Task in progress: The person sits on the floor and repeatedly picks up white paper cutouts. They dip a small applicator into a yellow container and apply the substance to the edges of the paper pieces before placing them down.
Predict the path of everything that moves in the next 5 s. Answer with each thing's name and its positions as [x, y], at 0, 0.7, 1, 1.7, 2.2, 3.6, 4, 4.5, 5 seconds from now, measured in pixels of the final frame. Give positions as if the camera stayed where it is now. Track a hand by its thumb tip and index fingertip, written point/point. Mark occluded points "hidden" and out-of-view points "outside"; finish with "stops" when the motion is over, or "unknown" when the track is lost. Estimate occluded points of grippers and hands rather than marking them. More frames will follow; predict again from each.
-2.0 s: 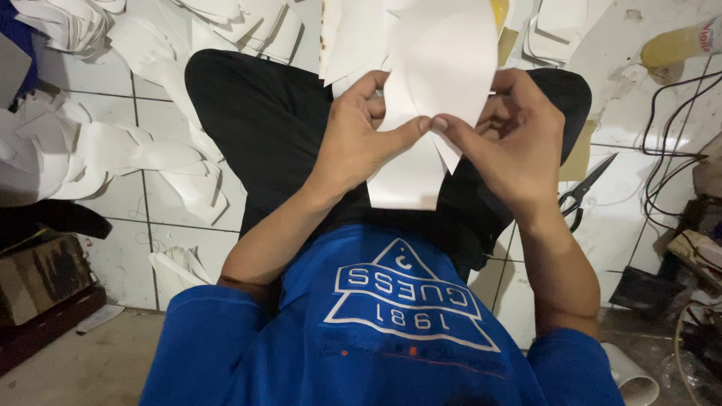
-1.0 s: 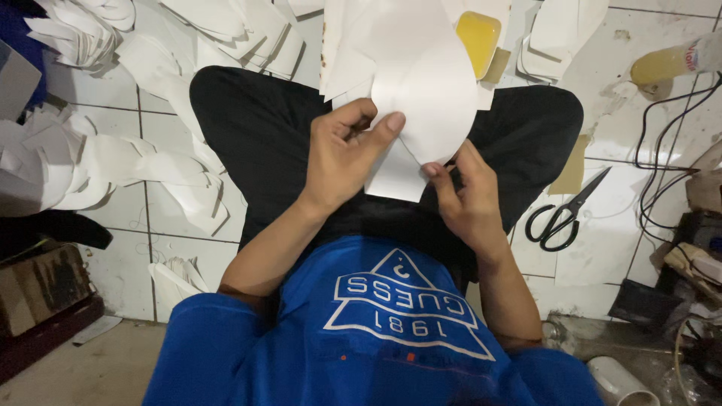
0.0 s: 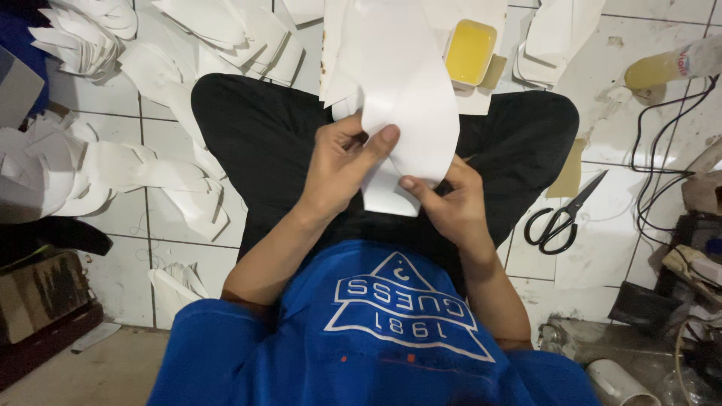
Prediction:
joined white paper cutout: [408, 113] [418, 156] [429, 152] [409, 156] [476, 164] outside stops
leaf-shaped white paper cutout: hidden hidden hidden hidden hidden outside [580, 118] [569, 128] [514, 140]
long wavy white paper cutout: hidden hidden hidden outside outside outside outside outside [360, 137]
left hand: [399, 129]/[399, 133] [398, 174]/[385, 174] [401, 209]/[388, 196] [412, 173]/[384, 186] [430, 128]/[429, 160] [474, 40]/[470, 19] outside outside [366, 83]/[377, 79]
right hand: [401, 180]/[411, 167] [445, 152]/[464, 140] [469, 129]/[477, 138] [410, 199]/[431, 188] [499, 182]/[522, 138] outside [573, 117]/[586, 104] [560, 132]/[573, 119] [500, 149]/[514, 138]

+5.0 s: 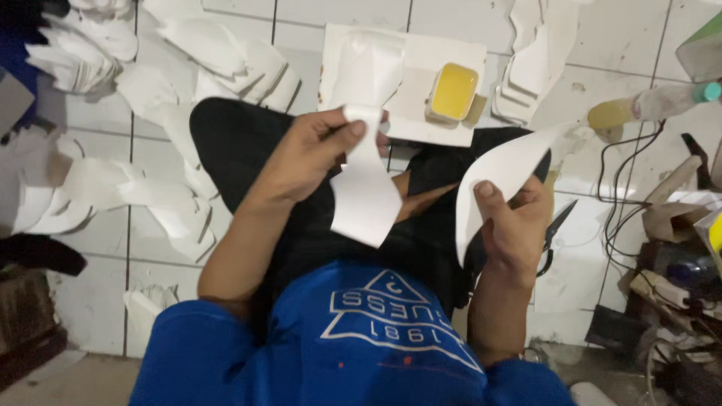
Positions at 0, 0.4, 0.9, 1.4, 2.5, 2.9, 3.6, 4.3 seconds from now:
leaf-shaped white paper cutout: [496, 175] [468, 188] [457, 201] [453, 207] [406, 238] [400, 237] [403, 226] [404, 224]
long wavy white paper cutout: [363, 169] [379, 181] [396, 182] [404, 176] [412, 177] [414, 184] stops
left hand: [368, 122]/[378, 118] [376, 181]/[393, 164] [379, 193]/[394, 175] [381, 197]/[394, 177] [391, 228]/[384, 212] [392, 230]/[378, 212] [403, 220]/[395, 206] [406, 221]/[394, 197]
right hand: [484, 182]/[496, 173] [441, 198]/[462, 185] [431, 213]/[452, 200] [429, 214]/[453, 204] [409, 227]/[412, 223] [407, 230]/[411, 229] [421, 220]/[431, 222] [435, 208]/[441, 215]

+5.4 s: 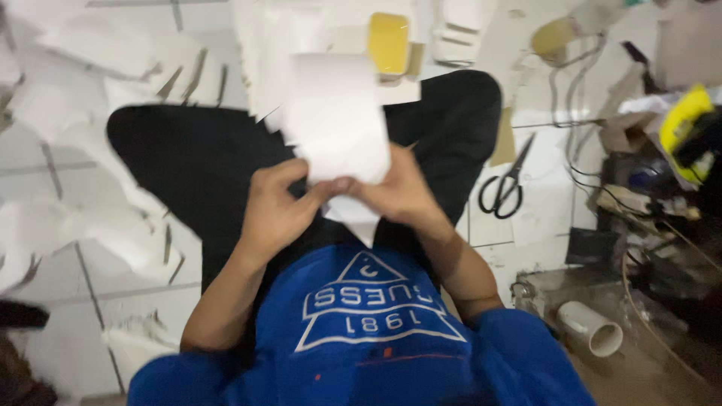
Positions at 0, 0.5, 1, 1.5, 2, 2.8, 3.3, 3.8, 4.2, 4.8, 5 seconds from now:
leaf-shaped white paper cutout: [359, 169] [359, 144] [367, 142] [373, 133] [360, 130] [359, 126] [394, 188] [380, 198] [373, 197] [363, 171] [372, 166]
long wavy white paper cutout: [329, 130] [328, 172] [330, 177] [336, 179] [336, 169] [331, 154] [401, 146] [386, 158] [392, 152] [341, 144] [358, 115]
left hand: [342, 186]/[314, 195] [333, 162]/[323, 180] [329, 151]/[298, 185] [339, 148]/[315, 182] [341, 145]/[339, 149] [334, 124]/[335, 129] [367, 172]/[362, 164] [364, 198]/[353, 192] [351, 209]/[327, 207] [340, 172]/[327, 179] [345, 177]/[334, 187]
right hand: [331, 183]/[351, 167] [351, 158]/[349, 132] [360, 165]/[364, 138] [365, 164]/[378, 141] [377, 163]/[389, 148] [372, 177]/[380, 167] [397, 180]/[404, 142] [376, 179]/[379, 151] [377, 178]/[388, 152] [457, 114]/[409, 116] [420, 141]/[385, 137]

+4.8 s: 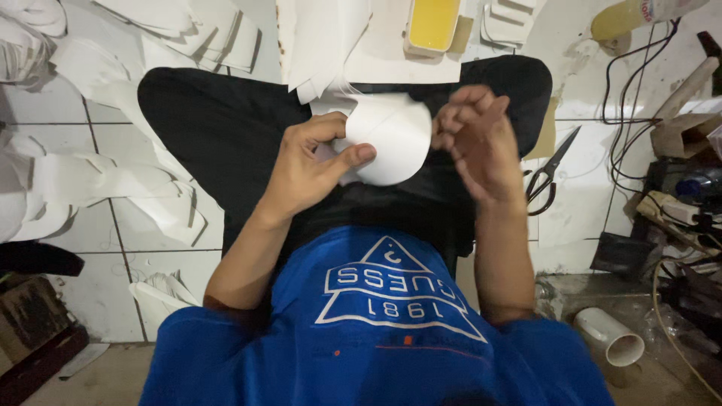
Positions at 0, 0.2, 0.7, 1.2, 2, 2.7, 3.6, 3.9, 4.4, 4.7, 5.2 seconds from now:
leaf-shaped white paper cutout: [397, 152] [408, 148] [403, 161] [400, 137] [383, 157] outside hidden hidden hidden hidden hidden
long wavy white paper cutout: [378, 122] [401, 92] [406, 118] [369, 168] [362, 170] outside outside stops
small beige rolled applicator: [461, 34] [461, 34] [461, 34] [461, 34] [461, 34] [461, 34] [461, 34] [466, 32] [487, 55] [459, 124] [446, 159]
left hand: [373, 151]/[359, 158] [379, 157]/[366, 167] [370, 173]/[356, 179] [378, 130]/[355, 153] [398, 161]/[382, 156] [293, 98]/[293, 100] [350, 42]/[290, 10] [335, 59]/[309, 27] [408, 81]/[403, 51] [448, 146]/[450, 104] [440, 163]/[449, 142]
right hand: [506, 99]/[451, 97] [462, 125]/[423, 117] [447, 119]/[454, 130] [381, 164]/[387, 151] [399, 224]/[401, 166] outside [478, 46]/[481, 32] [458, 40]/[473, 28] [495, 52]/[498, 53] [464, 130]/[464, 121] [459, 162]/[454, 154]

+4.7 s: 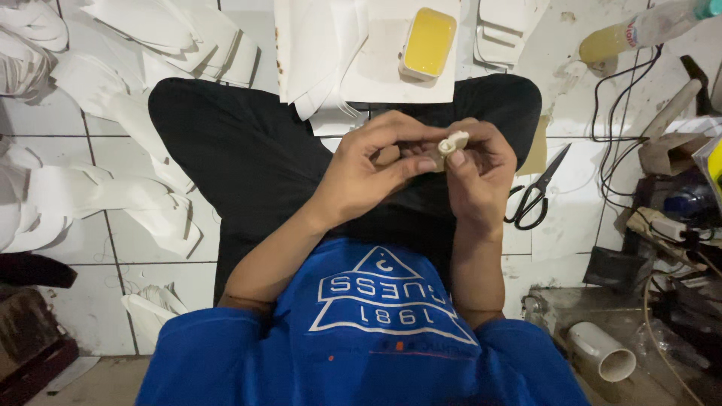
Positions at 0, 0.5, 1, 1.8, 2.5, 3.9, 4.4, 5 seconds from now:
small beige rolled applicator: [451, 147] [436, 184] [431, 177] [430, 184] [423, 203] [433, 161] [437, 148] [475, 37]
left hand: [440, 167]/[443, 128] [431, 185]/[440, 166] [439, 188]/[435, 158] [427, 184]/[432, 170] [427, 185]/[400, 150] [410, 165]/[425, 161] [399, 155]/[410, 144] [294, 21]/[291, 17]
right hand: [457, 150]/[457, 141] [451, 183]/[446, 175] [432, 184]/[441, 172] [440, 178]/[444, 170] [424, 201]/[415, 179] [444, 173]/[439, 121] [429, 160]/[425, 147] [466, 44]/[472, 34]

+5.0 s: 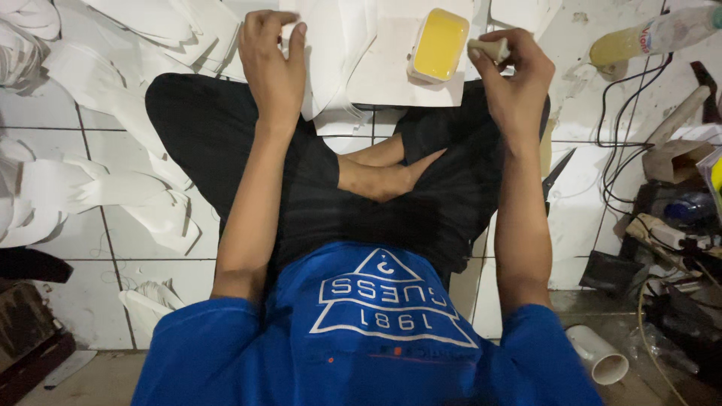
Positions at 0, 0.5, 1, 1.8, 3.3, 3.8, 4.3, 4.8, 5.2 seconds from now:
small beige rolled applicator: [487, 50] [480, 58] [463, 36] [444, 38] [455, 86] [526, 69] [475, 147] [473, 162] [466, 166]
leaf-shaped white paper cutout: hidden hidden hidden [335, 49] [336, 44] [379, 117] [412, 164] [415, 172] [414, 179]
left hand: [299, 24]/[296, 20] [286, 45]/[289, 37] [283, 49]/[286, 61] [282, 30]/[278, 50] [324, 9]/[315, 5] [373, 96]/[378, 83] [411, 145]/[419, 123] [415, 157]/[422, 137] [413, 163]/[421, 143]
right hand: [477, 53]/[483, 43] [470, 57]/[473, 54] [456, 40]/[457, 32] [452, 44]/[449, 36] [455, 87]/[455, 77] [511, 62]/[521, 58] [451, 149]/[461, 134] [446, 165]/[459, 148] [441, 167]/[453, 153]

